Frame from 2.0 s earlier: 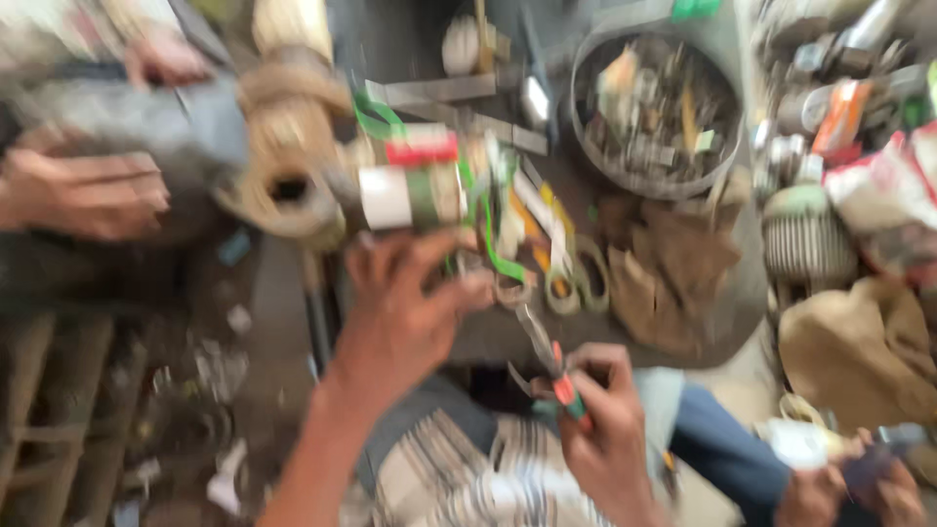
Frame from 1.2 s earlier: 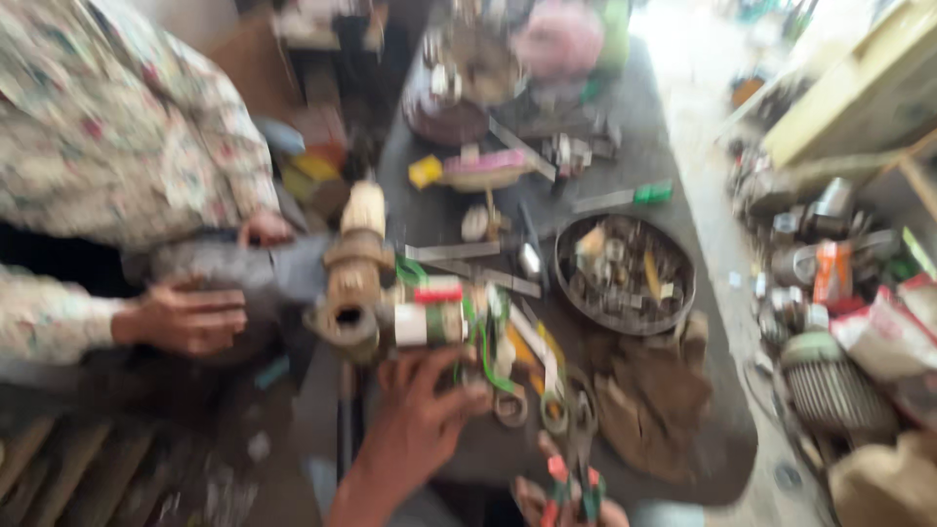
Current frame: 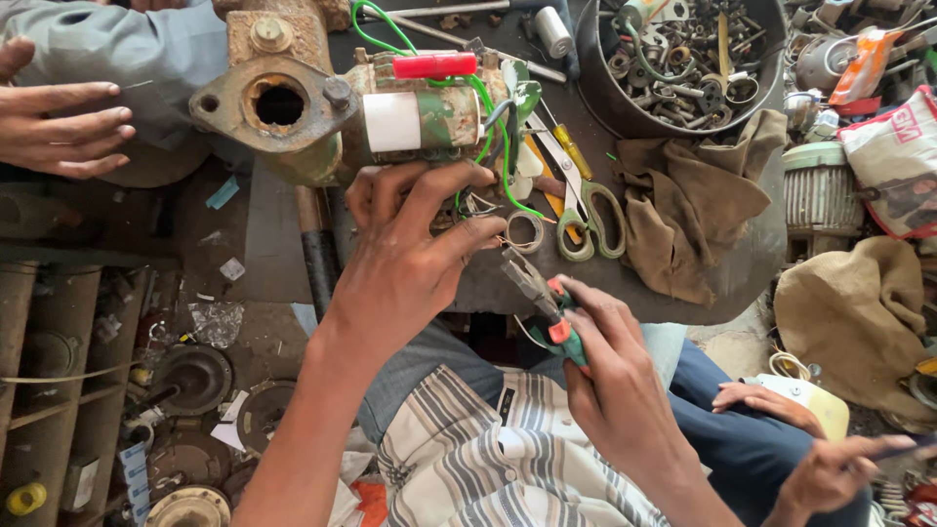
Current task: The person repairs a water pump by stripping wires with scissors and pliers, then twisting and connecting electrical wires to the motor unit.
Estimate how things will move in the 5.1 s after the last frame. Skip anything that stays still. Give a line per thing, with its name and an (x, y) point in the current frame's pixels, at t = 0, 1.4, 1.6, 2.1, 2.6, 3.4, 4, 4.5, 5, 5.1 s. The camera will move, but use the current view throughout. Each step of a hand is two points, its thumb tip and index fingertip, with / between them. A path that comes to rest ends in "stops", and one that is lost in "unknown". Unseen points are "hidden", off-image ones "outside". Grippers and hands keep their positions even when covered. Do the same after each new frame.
pliers with red and green handles: (553, 318) (547, 333) (563, 305) (557, 274) (541, 287) (539, 299) (533, 299) (522, 331) (562, 267) (559, 260)
left hand: (472, 247)/(496, 229) (449, 246)/(480, 233) (451, 250)/(480, 231) (458, 245)/(479, 225) (446, 245)/(474, 228) (444, 245)/(475, 223) (444, 244)/(474, 227) (444, 245)/(473, 231) (453, 238)/(477, 221) (465, 236)/(479, 219)
right hand: (573, 360)/(562, 313) (561, 379)/(528, 346) (589, 354)/(574, 302) (590, 322)/(571, 266) (585, 333)/(537, 312) (568, 350)/(556, 300) (563, 338)/(554, 301) (560, 372)/(552, 366) (605, 307)/(582, 263) (608, 312)/(587, 256)

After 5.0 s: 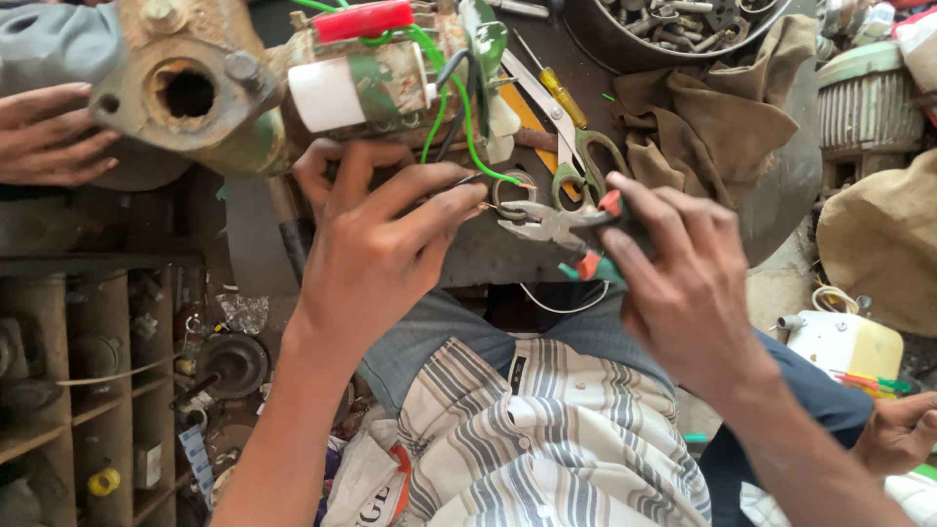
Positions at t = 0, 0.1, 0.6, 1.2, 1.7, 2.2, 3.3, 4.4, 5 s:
pliers with red and green handles: (583, 234) (579, 226) (580, 226) (544, 298) (561, 291) (558, 248) (553, 330) (532, 301) (579, 283)
left hand: (452, 215)/(475, 194) (465, 211)/(476, 191) (447, 214)/(475, 184) (450, 221)/(472, 200) (452, 219)/(475, 201) (450, 225)/(472, 207) (445, 229)/(473, 209) (474, 222)/(478, 206) (539, 346)/(531, 342)
right hand: (635, 276)/(606, 228) (639, 281)/(611, 220) (638, 274)/(615, 221) (573, 340)/(579, 347) (596, 327)/(570, 286) (614, 297)/(581, 242) (609, 388)/(577, 380) (578, 373)/(514, 327) (565, 343)/(566, 321)

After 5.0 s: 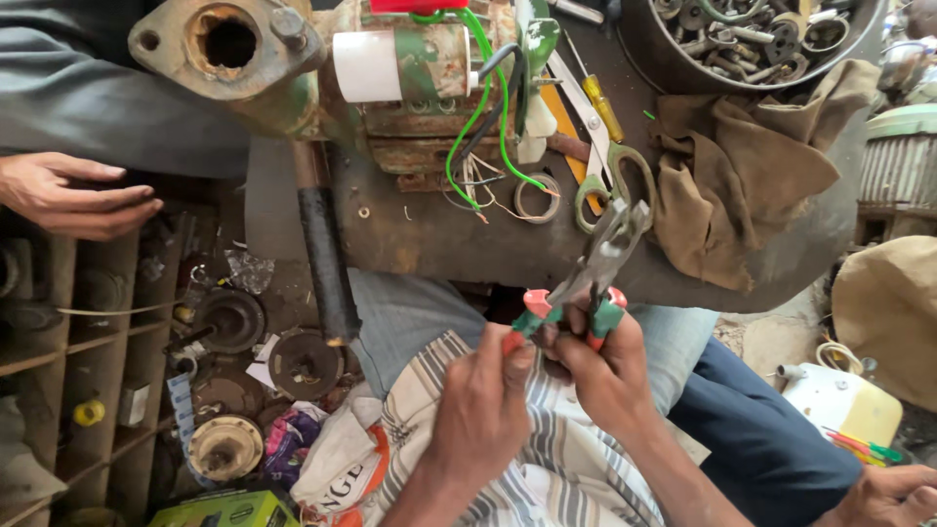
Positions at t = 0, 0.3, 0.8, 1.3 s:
pliers with red and green handles: (581, 288) (559, 343) (532, 299) (547, 287)
left hand: (531, 349)/(524, 343) (520, 359)/(513, 354) (530, 424)/(521, 369) (463, 226)/(485, 203)
right hand: (559, 348)/(563, 326) (538, 377)/(525, 341) (513, 381)/(513, 295) (551, 365)/(525, 298)

